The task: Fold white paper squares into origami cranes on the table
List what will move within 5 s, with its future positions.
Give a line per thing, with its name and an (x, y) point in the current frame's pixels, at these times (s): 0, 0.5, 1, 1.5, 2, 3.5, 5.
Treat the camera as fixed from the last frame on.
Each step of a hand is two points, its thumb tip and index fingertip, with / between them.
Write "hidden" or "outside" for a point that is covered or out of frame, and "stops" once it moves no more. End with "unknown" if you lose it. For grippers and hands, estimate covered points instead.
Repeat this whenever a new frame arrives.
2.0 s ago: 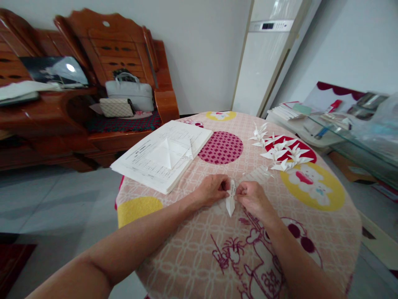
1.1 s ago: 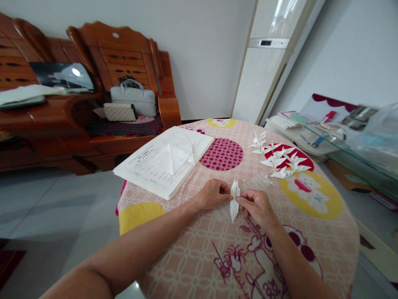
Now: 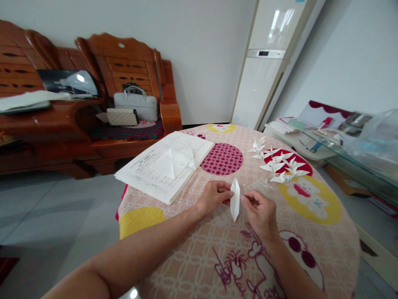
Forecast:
white origami paper crane: (235, 199) (235, 208) (234, 215) (235, 214) (234, 212) (235, 200) (234, 200)
left hand: (237, 194)/(235, 193) (234, 200)/(233, 186) (231, 206)/(235, 208) (227, 217)/(238, 212) (227, 217)/(235, 211) (230, 204)/(229, 207) (229, 204)/(228, 207)
right hand: (242, 197)/(241, 200) (237, 201)/(242, 212) (238, 207)/(237, 210) (243, 216)/(235, 212) (241, 217)/(235, 213) (239, 207)/(240, 214) (238, 206)/(238, 209)

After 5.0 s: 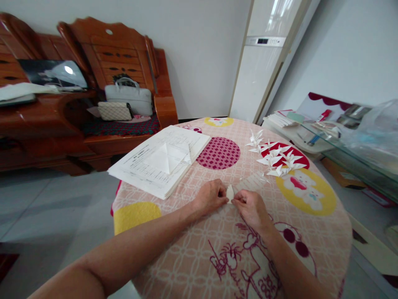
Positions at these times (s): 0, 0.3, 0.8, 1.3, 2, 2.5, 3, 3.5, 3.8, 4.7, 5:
white origami paper crane: (230, 194) (230, 194) (230, 194) (230, 192) (236, 169) (237, 171) (236, 171) (235, 173) stops
left hand: (225, 198)/(224, 201) (224, 198)/(224, 201) (225, 199)/(223, 199) (228, 201)/(226, 195) (237, 175)/(230, 181) (236, 176)/(230, 181) (236, 177)/(234, 176) (234, 178)/(233, 177) (234, 177)/(233, 177) (230, 180)/(229, 180) (233, 181)/(233, 183)
right hand: (234, 200)/(234, 203) (233, 200)/(234, 203) (234, 201)/(236, 202) (233, 202)/(233, 199) (235, 177)/(237, 185) (236, 180)/(239, 190) (238, 182)/(235, 185) (234, 183)/(232, 185) stops

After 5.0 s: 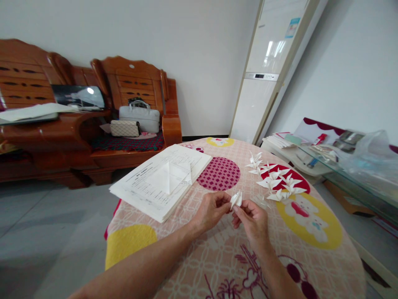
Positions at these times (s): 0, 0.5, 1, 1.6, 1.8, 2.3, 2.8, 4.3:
white origami paper crane: (236, 199) (236, 198) (235, 198) (236, 198) (236, 200) (234, 200) (236, 199) (237, 209)
left hand: (234, 206)/(233, 207) (236, 203)/(233, 207) (236, 203)/(233, 208) (237, 204)/(232, 210) (237, 205)/(233, 211) (235, 203)/(230, 210) (237, 206)/(234, 208) (236, 212)/(230, 215)
right hand: (235, 206)/(235, 209) (236, 208)/(234, 210) (235, 208)/(234, 212) (236, 208)/(237, 218) (236, 209)/(239, 221) (236, 209)/(238, 221) (238, 207)/(239, 220) (238, 207)/(235, 211)

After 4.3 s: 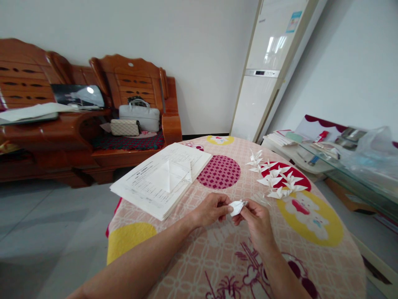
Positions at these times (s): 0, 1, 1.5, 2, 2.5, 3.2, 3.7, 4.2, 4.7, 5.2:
left hand: (236, 209)/(230, 212) (235, 201)/(234, 207) (237, 203)/(235, 205) (234, 199)/(232, 204) (235, 199)/(232, 205) (238, 201)/(235, 208) (239, 206)/(237, 220) (240, 202)/(241, 215) (237, 206)/(234, 218) (235, 209)/(232, 220)
right hand: (237, 204)/(235, 209) (240, 204)/(245, 217) (241, 205)/(240, 214) (242, 201)/(239, 204) (239, 202)/(236, 206) (243, 202)/(239, 213) (241, 203)/(239, 218) (246, 200)/(243, 216) (242, 204)/(241, 219) (241, 206)/(243, 220)

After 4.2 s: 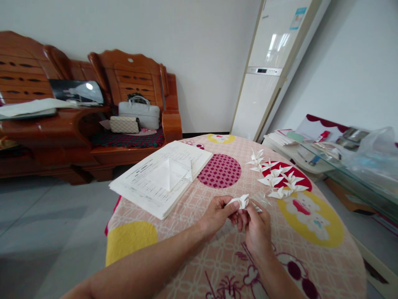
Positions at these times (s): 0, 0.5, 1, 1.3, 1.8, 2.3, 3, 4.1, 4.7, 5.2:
white origami paper crane: (243, 202) (240, 207) (240, 210) (241, 204) (243, 202) (243, 204) (240, 216) (241, 203) (241, 205) (239, 213)
left hand: (242, 202)/(242, 215) (238, 206)/(235, 218) (236, 209)/(232, 220) (237, 204)/(236, 214) (240, 203)/(241, 214) (240, 206)/(241, 216) (236, 214)/(232, 225) (238, 205)/(237, 216) (237, 205)/(237, 217) (236, 208)/(232, 220)
right hand: (247, 200)/(244, 216) (243, 204)/(242, 219) (242, 206)/(243, 220) (246, 201)/(243, 215) (247, 200)/(245, 215) (248, 202)/(246, 217) (243, 210)/(247, 227) (247, 202)/(245, 216) (247, 203)/(247, 218) (243, 207)/(246, 223)

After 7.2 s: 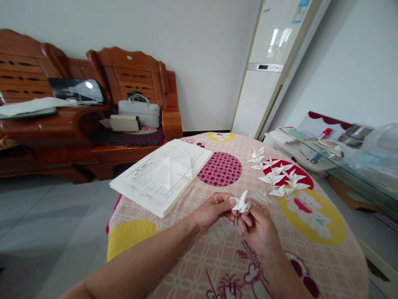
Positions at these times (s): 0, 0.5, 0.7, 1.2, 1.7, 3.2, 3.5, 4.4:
white origami paper crane: (241, 204) (242, 201) (243, 202) (243, 205) (245, 203) (242, 215) (237, 213) (234, 209)
left hand: (236, 202)/(237, 215) (237, 199)/(238, 212) (237, 201)/(238, 214) (236, 201)/(237, 217) (236, 199)/(234, 217) (233, 220)/(239, 208) (230, 218)/(234, 217) (226, 211)/(229, 211)
right hand: (247, 201)/(247, 216) (248, 199)/(248, 215) (248, 199)/(248, 215) (250, 200)/(248, 217) (250, 201)/(251, 215) (253, 212)/(256, 229) (246, 213)/(246, 226) (242, 216)/(237, 216)

